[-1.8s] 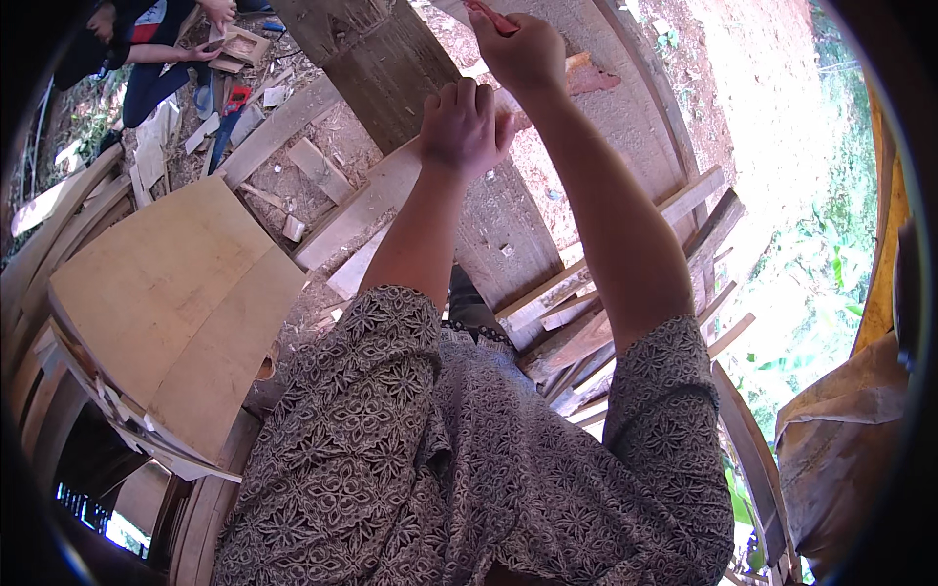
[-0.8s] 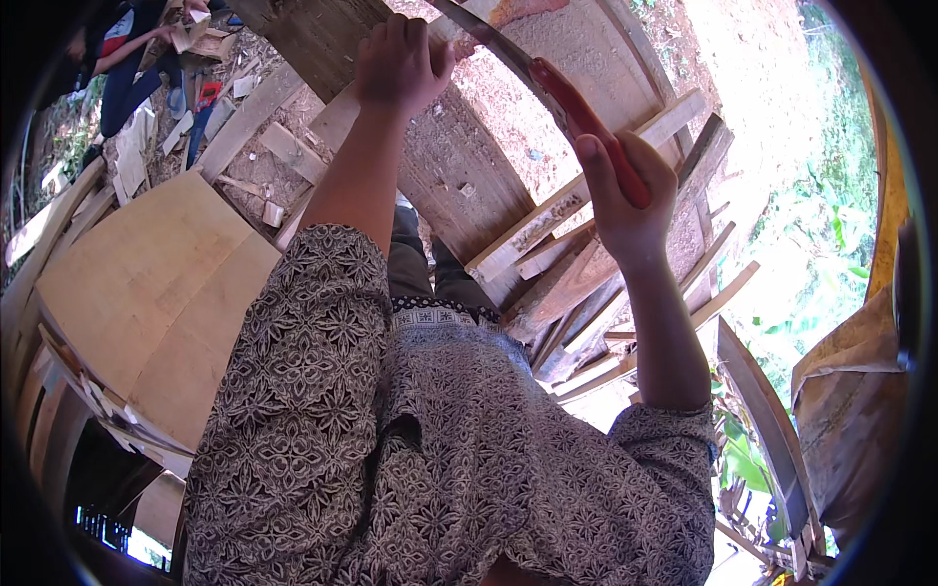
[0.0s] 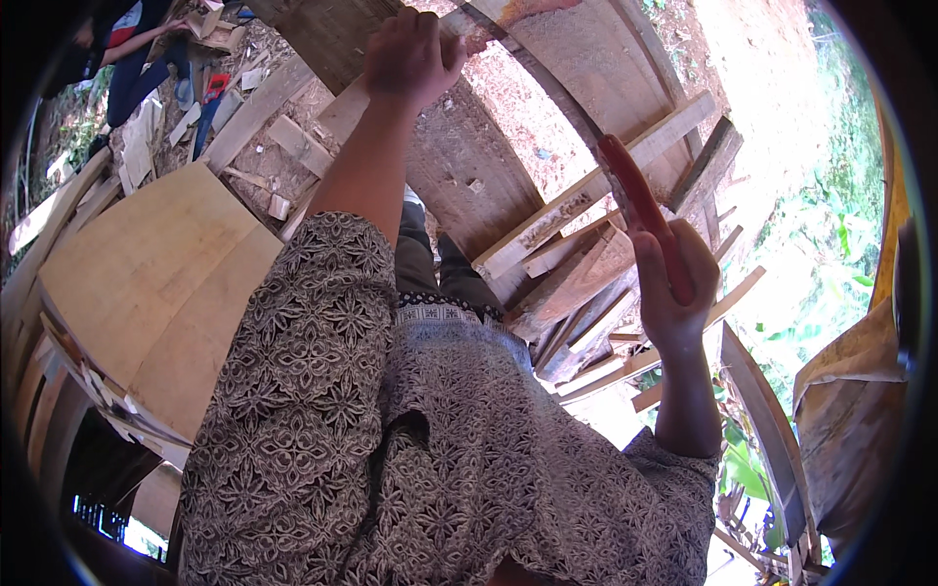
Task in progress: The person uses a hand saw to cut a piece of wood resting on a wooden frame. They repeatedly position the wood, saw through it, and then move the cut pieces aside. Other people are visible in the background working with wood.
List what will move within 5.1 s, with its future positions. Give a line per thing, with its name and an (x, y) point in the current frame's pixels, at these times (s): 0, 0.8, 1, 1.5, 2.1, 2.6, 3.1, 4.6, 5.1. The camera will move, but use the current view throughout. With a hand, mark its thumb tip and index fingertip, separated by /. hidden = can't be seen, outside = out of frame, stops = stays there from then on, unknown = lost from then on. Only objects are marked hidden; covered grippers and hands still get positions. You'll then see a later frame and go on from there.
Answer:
hand saw with red handle: (583, 126) (479, 23) (495, 34) (545, 49) (475, 8) (564, 131) (617, 265) (560, 270) (541, 197)
short bark-covered wood offcut: (531, 9) (531, 9) (531, 9) (531, 9) (531, 9) (469, 11) (385, 27) (331, 78) (252, 249)
left hand: (464, 39)/(436, 29) (463, 46)/(436, 35) (461, 45)/(433, 32) (464, 42)/(434, 33) (457, 43)/(435, 38) (472, 58)/(442, 20) (392, 15)/outside (302, 71)/outside (211, 237)/(194, 206)
right hand: (638, 232)/(658, 267) (508, 82)/(525, 89) (518, 102)/(537, 100) (594, 119)/(613, 140) (515, 58)/(532, 77) (598, 241)/(598, 254) (598, 382)/(575, 382) (566, 362)/(537, 359) (625, 306)/(585, 301)

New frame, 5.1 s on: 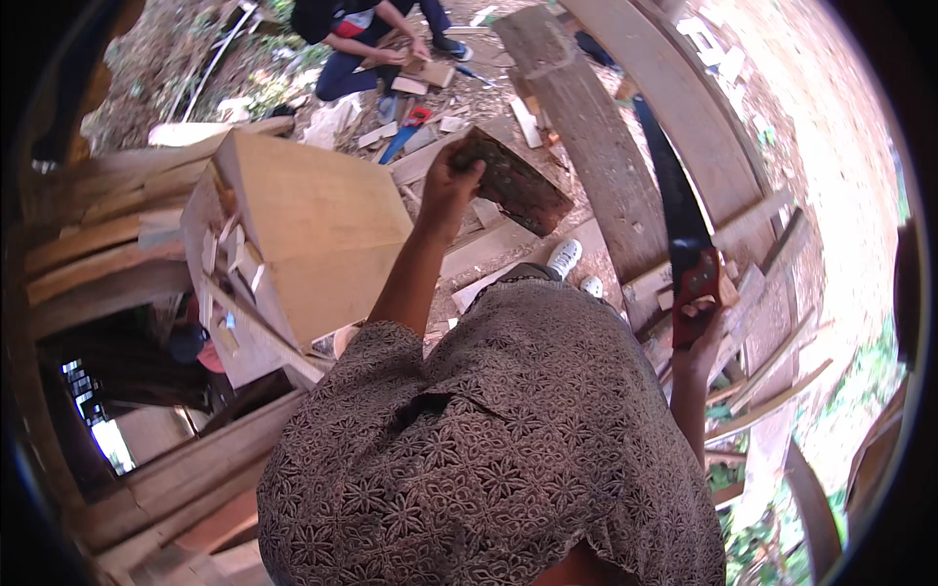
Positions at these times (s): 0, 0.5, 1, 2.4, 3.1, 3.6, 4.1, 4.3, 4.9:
hand saw with red handle: (683, 223) (712, 191) (700, 190) (522, 86) (472, 62) (453, 64) (377, 64) (339, 61) (302, 51)
short bark-covered wood offcut: (513, 182) (352, 241) (220, 271) (209, 205) stops
left hand: (482, 164)/(474, 142) (305, 263)/(308, 254) (216, 292)/(211, 296) (226, 258)/(228, 234) (309, 128)/(310, 133) (281, 121)/(280, 124) (226, 132)/(220, 131) (219, 128)/(216, 124) (253, 122)/(249, 126)
right hand: (730, 307)/(703, 306) (688, 229)/(693, 207) (643, 226)/(660, 222) (527, 172)/(526, 157) (482, 59)/(487, 72) (462, 55)/(472, 65) (369, 53)/(383, 61) (328, 44)/(343, 58) (311, 33)/(321, 41)

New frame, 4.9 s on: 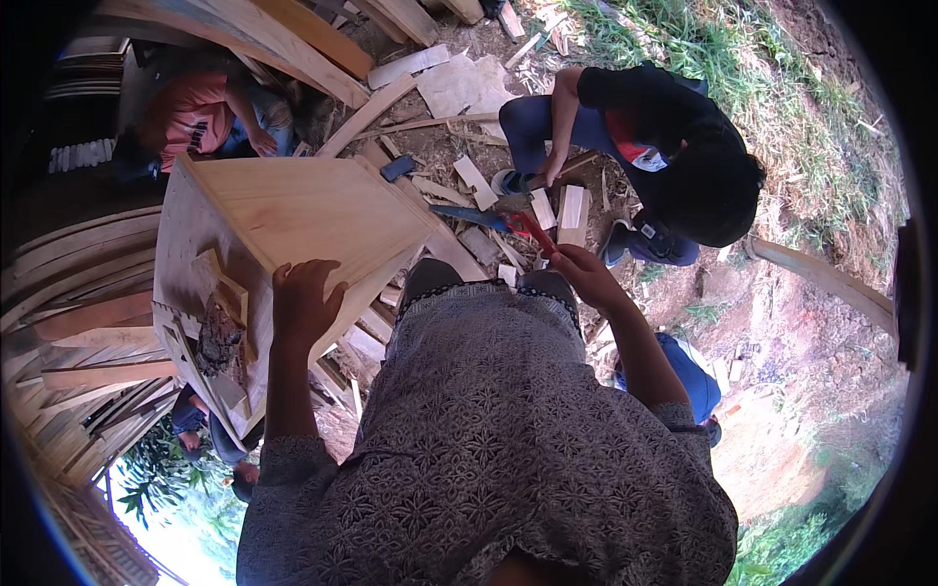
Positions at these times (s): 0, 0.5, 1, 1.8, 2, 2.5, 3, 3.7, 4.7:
hand saw with red handle: (525, 220) (542, 140) (531, 66) (513, 70) (517, 73) (514, 65) (506, 60) (505, 57) (498, 59)
left hand: (343, 286)/(335, 266) (353, 266)/(339, 251) (423, 176)/(416, 182) (405, 97)/(404, 91) (415, 92)/(411, 79) (416, 103)/(418, 99) (408, 94)/(407, 80) (410, 97)/(405, 88) (421, 112)/(419, 103)
right hand: (554, 253)/(544, 254) (583, 176)/(567, 181) (554, 57)/(546, 75) (528, 67)/(538, 73) (533, 71)/(541, 76) (532, 55)/(538, 60) (523, 47)/(528, 52) (519, 39)/(525, 44) (510, 43)/(517, 50)

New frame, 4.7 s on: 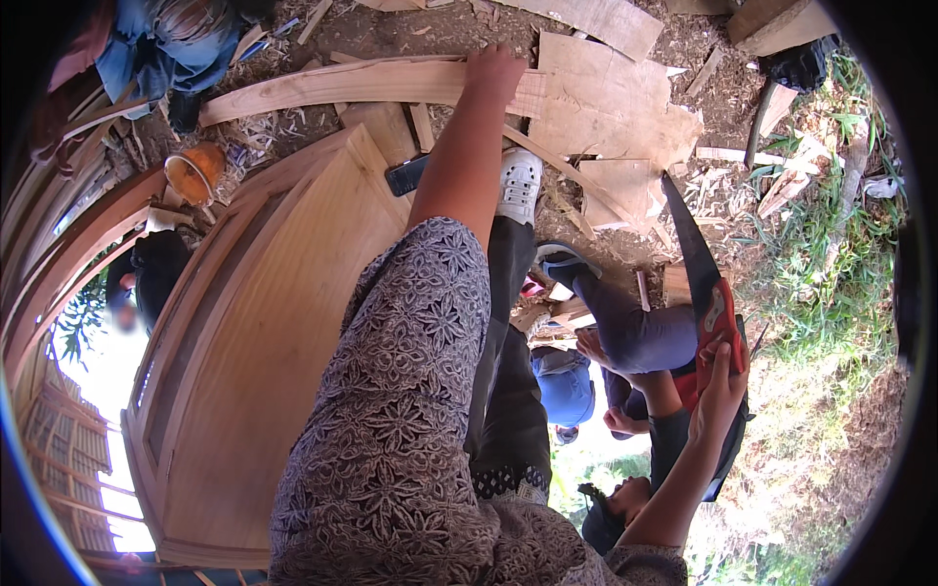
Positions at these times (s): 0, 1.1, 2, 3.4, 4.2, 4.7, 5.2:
hand saw with red handle: (702, 278) (665, 471) (674, 345) (659, 431) (593, 575) outside outside
pale tapered curved plank: (378, 81) (338, 583) (411, 96) (417, 109) stops
long yellowish curved plank: hidden hidden hidden (112, 44) hidden hidden (68, 440)
left hand: (510, 93)/(517, 65) (614, 532)/(721, 577) (584, 141)/(604, 76) (122, 116)/(67, 139) outside unknown
right hand: (729, 341)/(723, 337) (658, 499)/(668, 483) (672, 434)/(678, 413) (640, 487)/(649, 471) (589, 569)/(599, 563) outside/(585, 584) (594, 582)/(593, 579)

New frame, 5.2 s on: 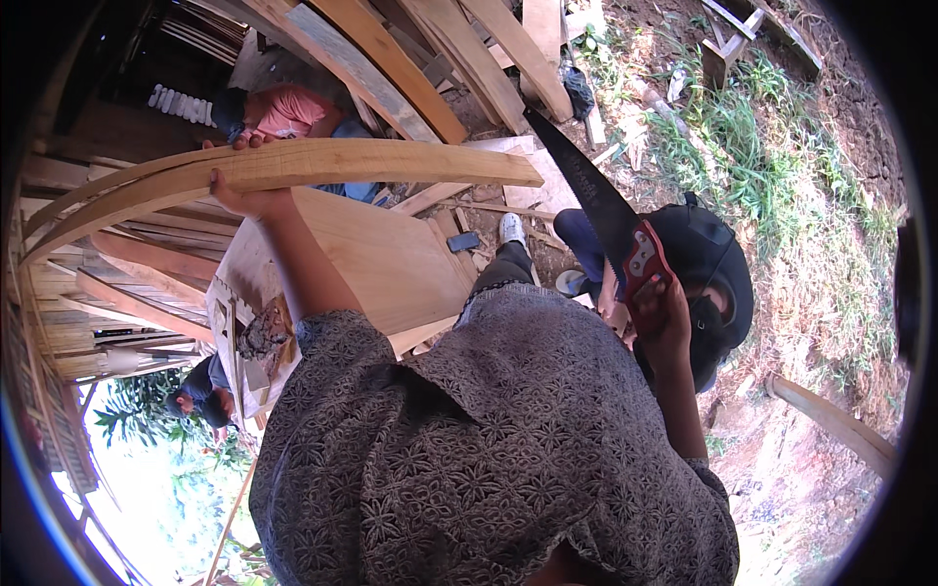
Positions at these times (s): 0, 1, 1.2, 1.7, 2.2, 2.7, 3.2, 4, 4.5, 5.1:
hand saw with red handle: (616, 223) (590, 189) (571, 168) (514, 105) (514, 109) (518, 117) (523, 114) (538, 140) (594, 245) (623, 277)
long yellowish curved plank: (278, 164) (286, 131) (328, 120) (400, 74) (421, 63) (417, 76) (445, 104) stops
long weathered grey curved plank: (352, 66) (352, 66) (352, 66) (352, 66) (352, 66) (352, 66) (326, 28) (307, 55) (299, 176) (325, 505)
left hand: (214, 177)/(212, 143) (344, 86)/(304, 116) (385, 81)/(338, 99) (422, 61)/(389, 70) (425, 61)/(398, 78) (424, 70)/(398, 86) (374, 72)/(346, 89) (358, 98)/(323, 118) (226, 136)/(189, 158) outside/(222, 555)
right hand: (678, 282)/(660, 266) (654, 236)/(636, 234) (628, 196)/(614, 202) (551, 110)/(546, 117) (547, 102)/(542, 113) (548, 106)/(547, 118) (544, 104)/(553, 118) (579, 147)/(573, 152) (677, 276)/(655, 281) (706, 315)/(700, 325)

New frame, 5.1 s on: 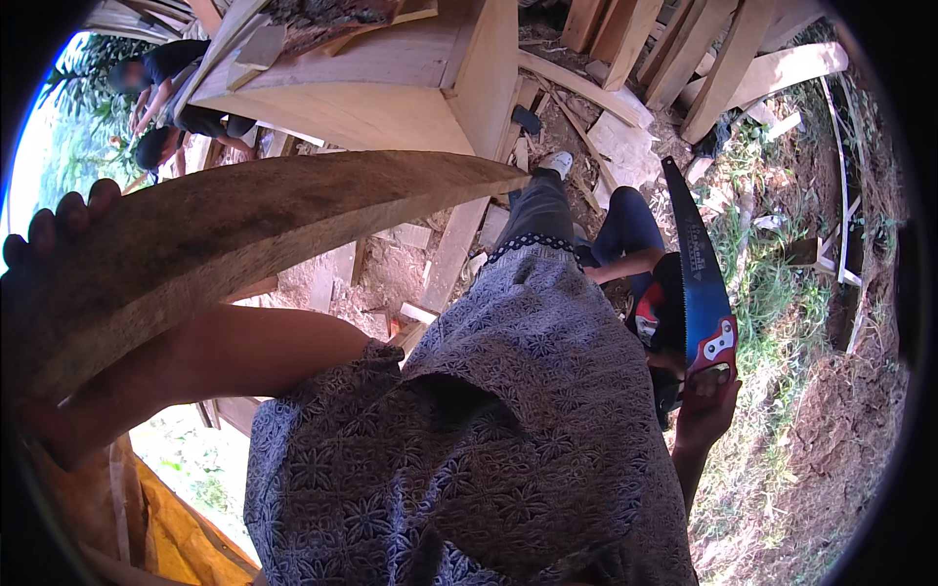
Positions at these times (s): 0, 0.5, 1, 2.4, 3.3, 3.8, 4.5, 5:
hand saw with red handle: (702, 286) (746, 258) (755, 100) (119, 172) (99, 255) (112, 395) (150, 404) (149, 396)
long weathered grey curved plank: (205, 242) (146, 335) (151, 395) (175, 493) (224, 532) (325, 510) (357, 295) (373, 289)
right hand: (732, 374)/(716, 376) (795, 374)/(773, 374) unknown

